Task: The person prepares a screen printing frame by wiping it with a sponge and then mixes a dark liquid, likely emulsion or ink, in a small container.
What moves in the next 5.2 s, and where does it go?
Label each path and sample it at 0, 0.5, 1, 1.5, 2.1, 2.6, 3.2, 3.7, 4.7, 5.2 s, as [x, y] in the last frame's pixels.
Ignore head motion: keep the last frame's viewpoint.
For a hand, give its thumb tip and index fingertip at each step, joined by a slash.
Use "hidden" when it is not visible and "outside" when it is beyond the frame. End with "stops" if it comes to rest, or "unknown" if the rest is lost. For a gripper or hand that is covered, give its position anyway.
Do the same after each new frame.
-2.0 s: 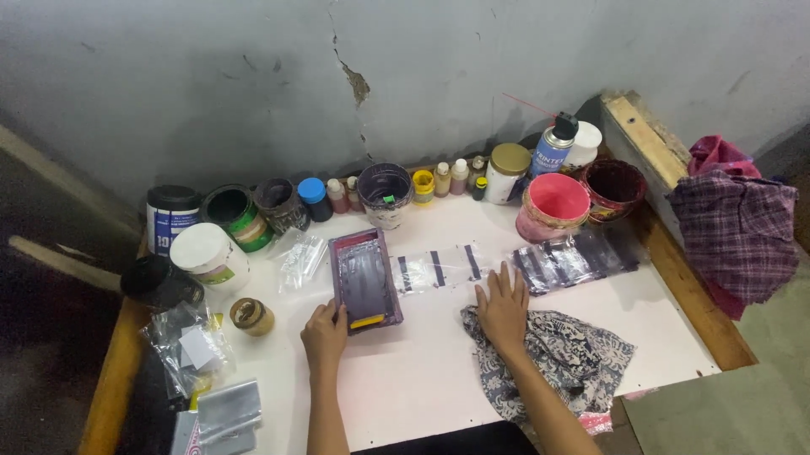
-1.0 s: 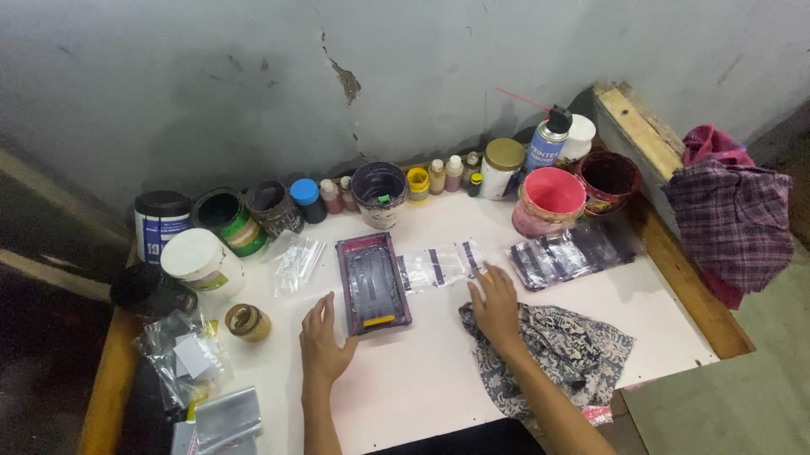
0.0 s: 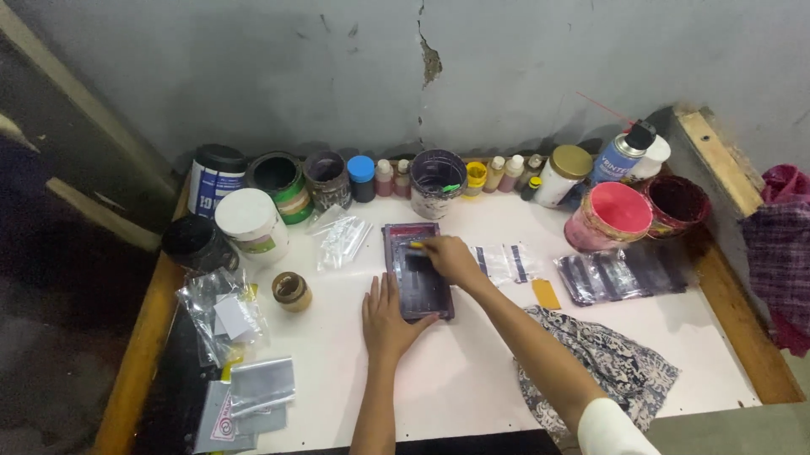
yellow squeegee: [419, 245] [418, 270] [422, 286] [406, 258] [413, 276] [407, 238] [409, 285] [407, 257] [419, 300] [409, 236]
right hand: [424, 249]/[420, 244] [423, 278]/[419, 276] [432, 289]/[427, 286] [413, 264]/[412, 266] [423, 279]/[418, 276] [417, 237]/[409, 237] [422, 289]/[414, 286] [415, 259]/[412, 255] [433, 305]/[421, 297] [419, 239]/[413, 238]

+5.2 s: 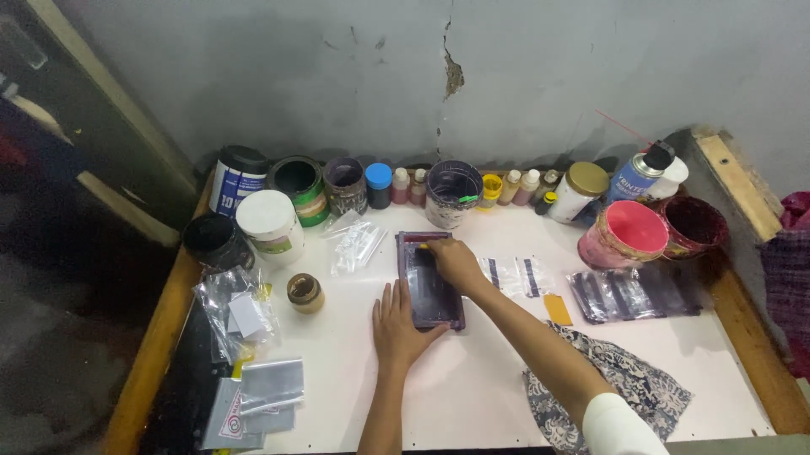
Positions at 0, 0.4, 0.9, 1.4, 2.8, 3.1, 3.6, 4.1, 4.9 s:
yellow squeegee: [424, 245] [425, 275] [427, 306] [424, 251] [425, 295] [423, 255] [424, 276] [426, 293] [428, 286]
left hand: [449, 327]/[404, 279] [450, 327]/[404, 278] [445, 329]/[405, 279] [449, 327]/[403, 279] [404, 285]/[399, 266] stops
right hand: [432, 249]/[426, 247] [431, 279]/[426, 275] [437, 313]/[430, 309] [431, 254]/[424, 251] [431, 300]/[429, 298] [431, 259]/[427, 258] [432, 279]/[425, 275] [435, 295]/[430, 297] [438, 297]/[429, 286]

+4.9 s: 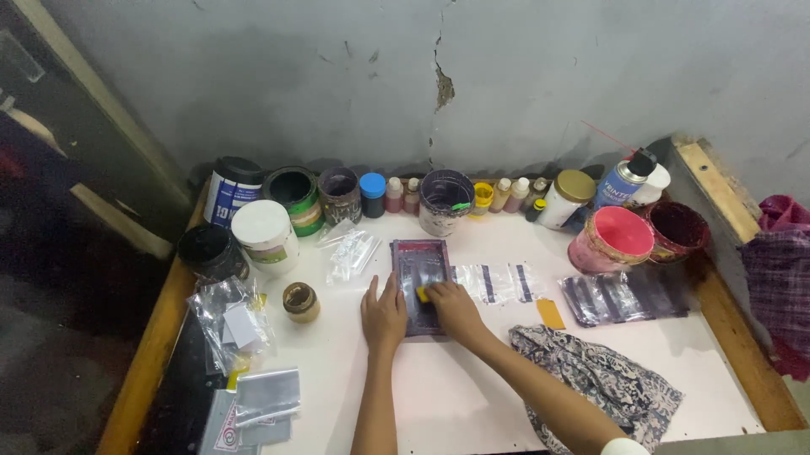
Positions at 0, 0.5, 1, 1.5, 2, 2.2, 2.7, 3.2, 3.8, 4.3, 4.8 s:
purple screen printing frame: [423, 288] [424, 288] [424, 289] [423, 287] [424, 289] [423, 288] [421, 289] [422, 289] [420, 288] [419, 286] [407, 282]
yellow squeegee: [424, 293] [422, 273] [416, 272] [419, 307] [412, 259] [412, 275] [416, 314] [421, 327] [347, 370] stops
left hand: [398, 293]/[394, 274] [399, 293]/[394, 274] [397, 293]/[393, 274] [398, 293]/[393, 274] [397, 293]/[393, 274] [397, 294]/[393, 274] [398, 292]/[394, 274] [396, 290]/[386, 275] [407, 306]/[389, 298] [399, 306]/[392, 300] [387, 307]/[378, 300]
right hand: [434, 303]/[425, 293] [431, 278]/[426, 278] [424, 275]/[419, 276] [426, 311]/[420, 311] [421, 261]/[414, 259] [419, 276]/[412, 274] [426, 317]/[420, 315] [428, 344]/[423, 319] [526, 313]/[546, 294] stops

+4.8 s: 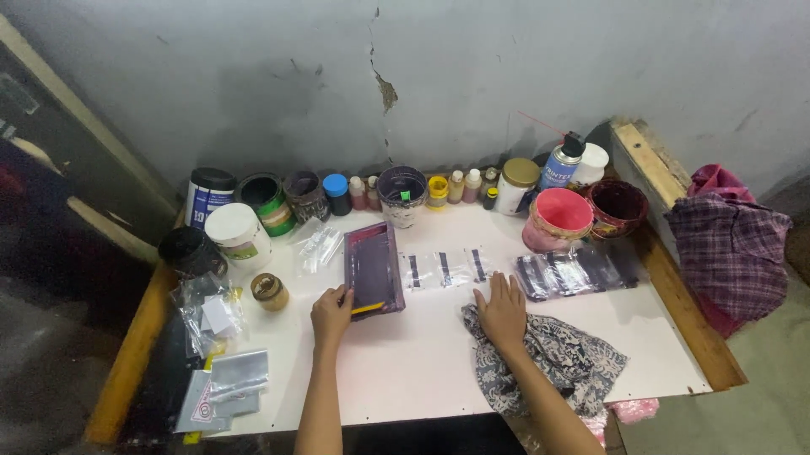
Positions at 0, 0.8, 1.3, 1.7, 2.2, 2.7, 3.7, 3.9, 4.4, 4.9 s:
purple screen printing frame: [373, 270] [298, 299] [286, 301] [276, 307] [280, 298] stops
clear plastic strip with dark stripes: [434, 269] [434, 269] [434, 269] [434, 269] [431, 269] [431, 268] [499, 264] [542, 269] [574, 269] [574, 264]
left hand: [350, 292]/[344, 287] [285, 337]/[271, 332] [280, 339]/[258, 335] [346, 285]/[339, 278] [374, 265]/[374, 260] [376, 263]/[377, 258] [435, 263]/[435, 260] [483, 264]/[481, 264] [523, 262]/[521, 263] [508, 261]/[506, 263]
right hand: [474, 291]/[495, 274] [343, 343]/[342, 316] [327, 336]/[330, 312] [431, 281]/[431, 271] [493, 255]/[489, 251] [490, 252]/[488, 251] [566, 253]/[573, 237] [607, 257]/[616, 242] [638, 252]/[642, 243] [647, 248]/[645, 237]

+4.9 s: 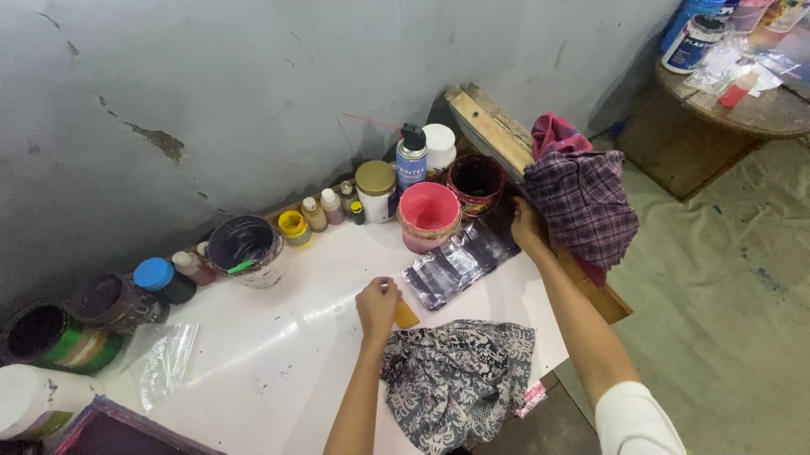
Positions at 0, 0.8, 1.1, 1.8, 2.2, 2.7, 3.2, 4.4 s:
black and white patterned cloth: [458, 380] [396, 410] [365, 416] [362, 421] [354, 423] [357, 430] outside [323, 418]
left hand: [394, 283]/[394, 283] [347, 387]/[343, 413] [318, 399]/[323, 421] [323, 406]/[323, 427] [296, 415]/[303, 421] [309, 425]/outside outside [301, 439]/[283, 423]
right hand: [518, 209]/[513, 198] [384, 389]/[370, 368] [351, 394]/[328, 368] [326, 397]/[338, 410] [317, 421]/[309, 404] [326, 422]/[326, 419] [385, 417]/[397, 377] [340, 392]/[336, 363]

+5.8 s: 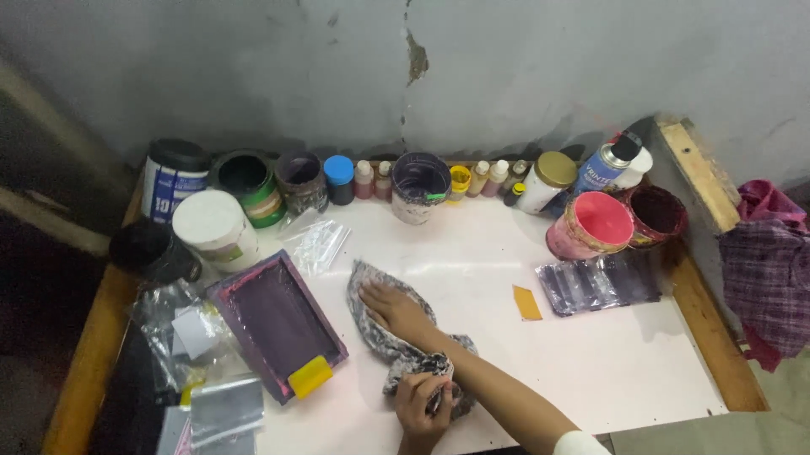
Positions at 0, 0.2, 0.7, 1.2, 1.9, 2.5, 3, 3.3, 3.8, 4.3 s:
black and white patterned cloth: [408, 336] [430, 330] [423, 360] [430, 359] [411, 349] [461, 360] [428, 335] [452, 326] [398, 338] [420, 333]
left hand: [447, 383]/[446, 379] [450, 383]/[446, 378] [448, 384]/[443, 378] [445, 383]/[440, 373] [443, 378]/[442, 371] [444, 377]/[442, 369] [434, 374]/[430, 366] [436, 370]/[434, 363] [445, 374]/[445, 369] [449, 372]/[448, 368]
right hand: [367, 312]/[359, 292] [407, 262]/[407, 245] [392, 320]/[397, 333] [395, 348]/[387, 320] [373, 321]/[367, 293] [462, 329]/[461, 307] [407, 271]/[406, 249] [468, 274]/[469, 253] [375, 284]/[361, 271] [405, 293]/[396, 277]

